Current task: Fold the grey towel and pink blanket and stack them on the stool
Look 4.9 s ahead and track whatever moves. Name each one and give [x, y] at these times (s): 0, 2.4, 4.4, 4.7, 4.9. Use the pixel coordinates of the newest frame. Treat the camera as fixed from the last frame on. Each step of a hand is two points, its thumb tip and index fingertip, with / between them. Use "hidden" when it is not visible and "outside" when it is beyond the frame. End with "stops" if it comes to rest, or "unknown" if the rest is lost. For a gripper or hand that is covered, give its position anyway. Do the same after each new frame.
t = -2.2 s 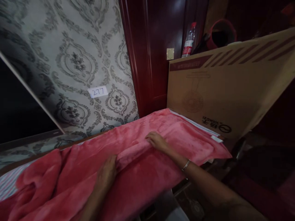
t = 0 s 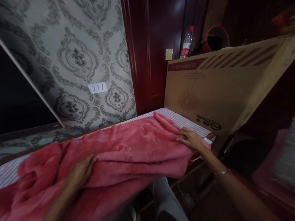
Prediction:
pink fleece blanket: [108, 163] [108, 137] [99, 151] [111, 147] [116, 146]
left hand: [95, 158]/[96, 158] [59, 101]/[57, 105] [130, 111]/[130, 110] [123, 101]/[124, 101] [129, 99]/[129, 100]
right hand: [176, 138]/[175, 134] [153, 97]/[151, 96] [166, 132]/[162, 131] unknown

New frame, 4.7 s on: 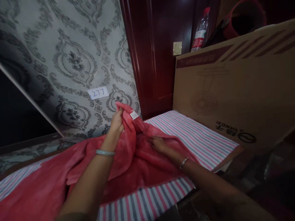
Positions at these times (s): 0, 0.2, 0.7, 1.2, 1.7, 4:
pink fleece blanket: [108, 167] [116, 162] [109, 161] [110, 160] [102, 167] [85, 161]
left hand: [123, 108]/[124, 108] [130, 105]/[130, 106] [164, 124]/[163, 128] [185, 157]/[188, 154] [188, 167]/[190, 160] [106, 159]/[112, 155]

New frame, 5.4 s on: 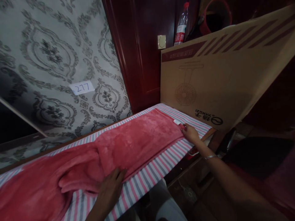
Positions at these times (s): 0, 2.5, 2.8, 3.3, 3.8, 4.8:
pink fleece blanket: [101, 158] [111, 153] [113, 155] [113, 156] [107, 155] [126, 154]
left hand: [115, 181]/[125, 172] [140, 129]/[138, 125] [144, 134]/[140, 127] [144, 134]/[140, 127] [148, 140]/[145, 132] [171, 150]/[171, 147]
right hand: [182, 130]/[182, 127] [155, 109]/[157, 111] [157, 110]/[158, 111] [157, 110]/[159, 113] [166, 121]/[169, 121] [178, 107]/[180, 106]

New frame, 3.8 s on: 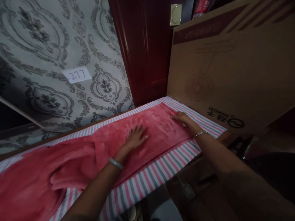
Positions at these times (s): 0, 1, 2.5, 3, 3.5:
pink fleece blanket: [104, 150] [124, 151] [108, 166] [101, 168] [94, 180]
left hand: [148, 138]/[146, 128] [174, 152]/[175, 149] outside outside outside
right hand: [171, 117]/[175, 117] [187, 102]/[189, 101] [130, 133]/[126, 128] [108, 140]/[105, 137] [116, 144]/[115, 143]

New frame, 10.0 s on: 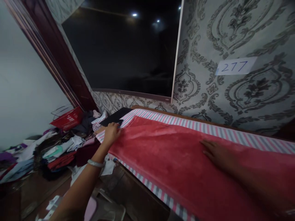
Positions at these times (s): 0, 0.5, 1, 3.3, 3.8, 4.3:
pink fleece blanket: [203, 169] [201, 169] [201, 161] [229, 174] [228, 173] [226, 173]
left hand: [121, 129]/[120, 126] [137, 119]/[135, 120] [137, 109]/[135, 108] unknown
right hand: [203, 149]/[199, 143] [204, 150]/[199, 143] [205, 137]/[205, 134] outside/[234, 218] unknown

